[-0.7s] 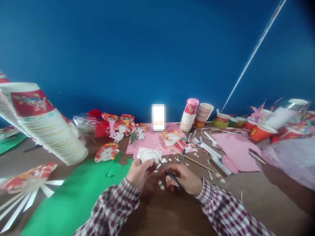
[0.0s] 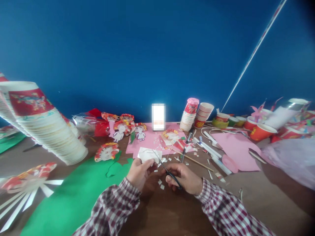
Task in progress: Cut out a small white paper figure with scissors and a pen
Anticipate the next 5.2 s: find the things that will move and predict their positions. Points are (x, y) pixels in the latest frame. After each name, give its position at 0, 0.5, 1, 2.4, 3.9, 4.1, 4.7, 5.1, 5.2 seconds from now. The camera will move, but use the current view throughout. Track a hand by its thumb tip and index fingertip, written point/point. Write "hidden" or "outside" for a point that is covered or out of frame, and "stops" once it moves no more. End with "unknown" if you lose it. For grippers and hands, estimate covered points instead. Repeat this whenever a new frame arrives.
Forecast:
black-handled scissors: (167, 172) (167, 172) (168, 172) (171, 178) (169, 174) stops
left hand: (156, 158)/(151, 161) (156, 158)/(151, 160) (156, 159)/(152, 160) (157, 162)/(154, 160) (157, 161)/(155, 162) (157, 162)/(156, 161) (158, 163)/(157, 159) (157, 162)/(156, 156) (157, 163)/(155, 156)
right hand: (165, 179)/(162, 175) (165, 179)/(163, 175) (166, 179)/(162, 176) (166, 185)/(164, 181) stops

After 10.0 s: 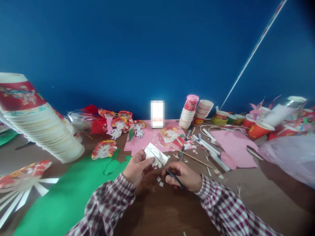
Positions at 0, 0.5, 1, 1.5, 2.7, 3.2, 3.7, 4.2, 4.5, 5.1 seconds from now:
left hand: (157, 157)/(154, 154) (157, 157)/(154, 154) (158, 158)/(156, 153) (158, 157)/(155, 152) (156, 157)/(152, 151) (157, 157)/(152, 151) (158, 156)/(154, 154) (158, 157)/(154, 160) (160, 159)/(158, 158) (156, 155)/(150, 150)
right hand: (166, 180)/(162, 177) (167, 178)/(162, 175) (166, 180)/(161, 175) (166, 177)/(162, 174) (164, 183)/(162, 177) (164, 182)/(161, 176) (164, 177)/(162, 173) (164, 177)/(160, 173) stops

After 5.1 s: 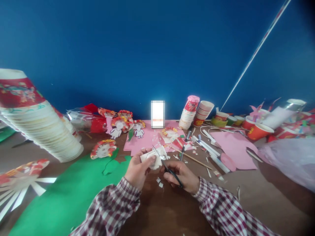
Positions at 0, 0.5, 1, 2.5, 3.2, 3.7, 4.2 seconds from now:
white paper cutout with drawn outline: (154, 157) (154, 157) (157, 158) (160, 160) stops
left hand: (157, 155)/(150, 151) (156, 155)/(150, 150) (159, 156)/(155, 153) (160, 157)/(157, 152) (161, 158)/(157, 154) (162, 157)/(158, 155) (157, 155)/(153, 157)
right hand: (164, 175)/(162, 174) (162, 177)/(161, 173) (162, 173)/(161, 174) (165, 173)/(164, 175) (167, 165)/(168, 175) stops

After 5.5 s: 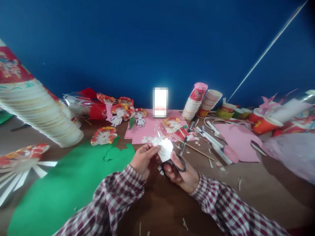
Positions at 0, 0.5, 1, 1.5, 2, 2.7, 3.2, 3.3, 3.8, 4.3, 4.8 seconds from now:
white paper cutout with drawn outline: (164, 149) (165, 149) (165, 149) (165, 149) (166, 149) (166, 149) (166, 149) (166, 149) (158, 146) (165, 160) (167, 160)
black-handled scissors: (170, 159) (171, 159) (171, 159) (172, 159) (171, 159) (171, 159) (172, 159) (172, 159) (171, 152) (182, 143) (181, 143)
left hand: (162, 145)/(156, 148) (162, 145)/(156, 147) (162, 145)/(156, 147) (163, 145)/(157, 147) (162, 145)/(157, 147) (162, 146)/(157, 148) (163, 145)/(158, 147) (163, 145)/(157, 147) (157, 141)/(152, 143) (166, 152)/(164, 152) (169, 152)/(165, 153)
right hand: (171, 152)/(169, 164) (171, 152)/(169, 164) (171, 151)/(168, 164) (171, 151)/(168, 164) (171, 150)/(168, 164) (172, 149)/(168, 163) (172, 149)/(168, 162) (172, 150)/(168, 162) (173, 149)/(168, 157) (173, 150)/(174, 142) (173, 149)/(173, 143)

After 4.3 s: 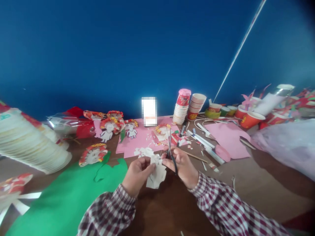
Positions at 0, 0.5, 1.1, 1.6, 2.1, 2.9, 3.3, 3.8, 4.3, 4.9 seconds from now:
white paper cutout with drawn outline: (157, 172) (158, 171) (148, 164) (142, 159) (143, 159) (145, 162) (144, 161) (144, 162) (145, 161) (146, 159)
black-handled scissors: (171, 152) (171, 151) (165, 161) (158, 174) (159, 174) (161, 168) (159, 172) (155, 172) (163, 165) (158, 168)
left hand: (157, 164)/(156, 163) (159, 164)/(156, 164) (151, 157)/(149, 158) (140, 152)/(139, 153) (141, 152)/(139, 153) (145, 154)/(143, 156) (145, 154)/(144, 156) (144, 153)/(144, 157) (147, 155)/(146, 157) (146, 155)/(146, 156)
right hand: (162, 161)/(164, 151) (163, 159)/(164, 153) (158, 172)/(159, 162) (153, 186)/(154, 181) (154, 185)/(154, 180) (156, 176)/(155, 172) (154, 181)/(154, 176) (156, 185)/(154, 172) (157, 171)/(157, 164) (156, 180)/(156, 172)

